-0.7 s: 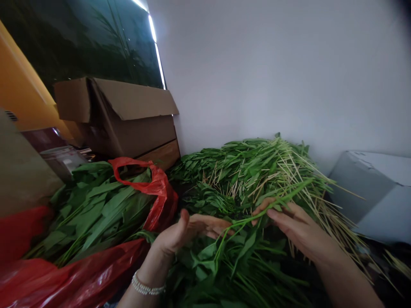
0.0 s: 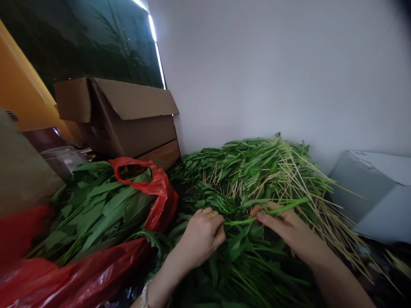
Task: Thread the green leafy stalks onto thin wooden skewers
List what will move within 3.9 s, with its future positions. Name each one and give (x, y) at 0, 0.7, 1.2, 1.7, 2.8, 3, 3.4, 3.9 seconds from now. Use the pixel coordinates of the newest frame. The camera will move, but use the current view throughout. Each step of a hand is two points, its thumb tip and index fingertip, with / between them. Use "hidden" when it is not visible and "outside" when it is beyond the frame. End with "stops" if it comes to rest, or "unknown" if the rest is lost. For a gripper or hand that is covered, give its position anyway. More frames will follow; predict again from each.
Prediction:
green leafy stalk: (254, 220) (253, 213) (255, 216) (252, 218) (249, 218) (247, 219) (245, 220) (248, 217)
bunch of short leafy sprigs: hidden hidden hidden hidden hidden hidden (205, 207) (219, 227)
left hand: (220, 226)/(220, 235) (197, 195)/(203, 201) (230, 224)/(233, 223) (223, 227)/(226, 233) (231, 232)/(236, 231) (225, 229)/(230, 232) (209, 204)/(210, 214) (234, 226)/(233, 227)
right hand: (256, 213)/(251, 215) (257, 206)/(257, 221) (249, 212)/(250, 227) (244, 217)/(247, 229) (247, 212)/(248, 226) (246, 214)/(249, 227) (246, 215)/(244, 220) (243, 221)/(246, 219)

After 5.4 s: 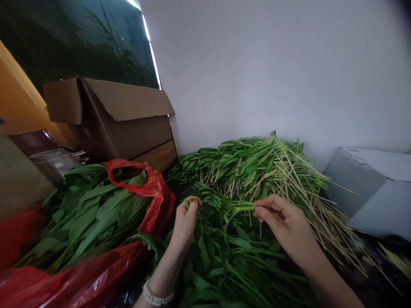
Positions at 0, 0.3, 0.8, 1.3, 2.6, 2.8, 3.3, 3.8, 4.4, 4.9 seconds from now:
green leafy stalk: (240, 208) (236, 214) (240, 219) (236, 225) hidden hidden hidden hidden hidden hidden
green leafy stalk: hidden hidden hidden hidden hidden hidden (237, 209) (264, 203) (264, 202) (256, 209)
bunch of short leafy sprigs: hidden (195, 203) (221, 222) (227, 229) (215, 210) (241, 263) (210, 220) (194, 208) (177, 195) (217, 221)
right hand: (253, 208)/(251, 209) (248, 210)/(247, 215) (248, 209)/(248, 227) (243, 226)/(246, 237) (253, 216)/(260, 227) (253, 217)/(258, 228) (251, 227)/(242, 224) (284, 193)/(278, 194) (282, 191)/(275, 195) (262, 201)/(256, 206)

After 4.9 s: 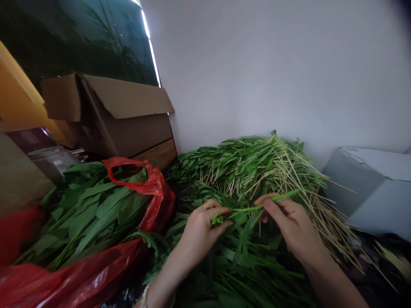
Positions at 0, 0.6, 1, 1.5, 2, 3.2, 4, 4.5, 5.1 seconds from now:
green leafy stalk: (256, 208) (250, 215) (250, 213) (248, 213) (244, 216) (241, 218) (240, 219) (237, 219) (242, 215)
bunch of short leafy sprigs: (216, 220) (215, 224) (176, 202) (213, 226) (208, 219) (214, 224) (216, 222) (221, 228) (185, 208)
left hand: (232, 222)/(234, 215) (219, 223)/(224, 224) (192, 197)/(195, 204) (227, 222)/(230, 215) (216, 213)/(221, 216) (221, 221)/(229, 222) (232, 228)/(231, 227) (222, 221)/(225, 226) (196, 195)/(193, 203)
right hand: (262, 200)/(255, 205) (250, 211)/(250, 224) (256, 207)/(256, 225) (251, 209)/(251, 227) (243, 215)/(243, 228) (243, 217)/(239, 218) (241, 221)/(239, 217) (239, 220)/(239, 221) (252, 214)/(250, 215)

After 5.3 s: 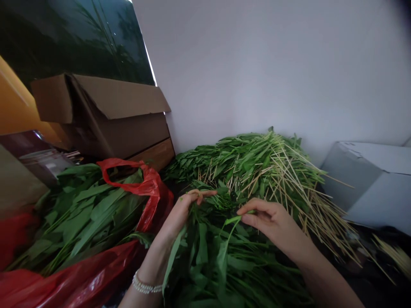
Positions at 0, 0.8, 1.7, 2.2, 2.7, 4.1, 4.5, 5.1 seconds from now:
green leafy stalk: (234, 220) (233, 223) (226, 215) hidden hidden hidden hidden hidden
bunch of short leafy sprigs: (190, 210) (221, 224) (193, 200) (215, 218) (213, 220) (201, 209) (180, 193) (200, 213)
left hand: (200, 195)/(198, 205) (232, 227)/(238, 228) (208, 195)/(209, 205) (233, 228)/(233, 224) (231, 223)/(232, 228) (213, 214)/(212, 213) (199, 191)/(195, 193) (218, 216)/(215, 214)
right hand: (242, 217)/(239, 218) (239, 222)/(235, 228) (235, 214)/(226, 220) (236, 227)/(231, 231) (235, 221)/(234, 233) (290, 184)/(288, 181) (279, 187)/(276, 187) (266, 191)/(265, 194)

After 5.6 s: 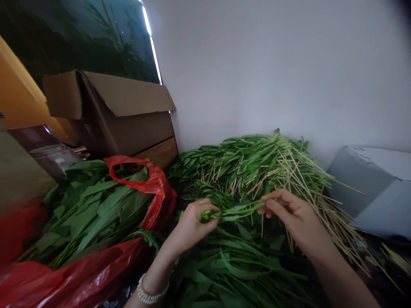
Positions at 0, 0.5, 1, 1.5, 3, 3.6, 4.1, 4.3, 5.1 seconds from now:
green leafy stalk: (241, 210) (234, 207) (233, 207) (235, 212) (238, 212) (238, 214) (236, 220) (236, 220) (232, 214)
bunch of short leafy sprigs: (207, 216) (176, 200) (182, 198) (214, 218) (219, 216) (189, 199) (220, 219) (222, 221) (217, 209)
left hand: (219, 217)/(223, 217) (190, 195)/(192, 199) (196, 194)/(196, 194) (225, 218)/(228, 213) (231, 216)/(233, 213) (204, 199)/(207, 201) (233, 221)/(235, 217) (232, 222)/(237, 220) (223, 214)/(228, 215)
right hand: (265, 200)/(263, 202) (257, 200)/(256, 202) (255, 203)/(255, 205) (250, 207)/(248, 209) (249, 208)/(252, 217) (250, 216)/(248, 221) (244, 221)/(237, 223) (242, 220)/(235, 223) (246, 220)/(240, 227)

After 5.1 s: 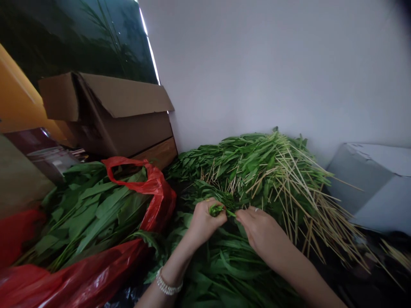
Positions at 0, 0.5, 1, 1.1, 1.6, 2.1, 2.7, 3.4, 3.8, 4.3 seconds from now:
green leafy stalk: (231, 214) (229, 207) (228, 205) (228, 205) hidden hidden hidden hidden hidden hidden
green leafy stalk: hidden hidden hidden hidden hidden hidden (243, 205) (249, 205) (262, 198) (248, 199)
bunch of short leafy sprigs: (216, 210) (213, 203) (214, 202) (214, 201) (226, 211) (190, 193) (187, 197) (221, 222) (213, 222) (183, 196)
left hand: (222, 214)/(227, 215) (222, 205)/(224, 206) (222, 204)/(224, 205) (214, 200)/(216, 200) (231, 211)/(236, 212) (203, 194)/(200, 189) (201, 197)/(196, 196) (227, 225)/(229, 226) (212, 228)/(216, 226) (194, 195)/(195, 191)
right hand: (245, 220)/(239, 227) (241, 214)/(237, 220) (242, 214)/(236, 220) (244, 215)/(236, 219) (239, 216)/(238, 226) (263, 237)/(259, 243) (271, 194)/(265, 192) (271, 194)/(267, 188) (292, 188)/(289, 187) (277, 189)/(274, 184)

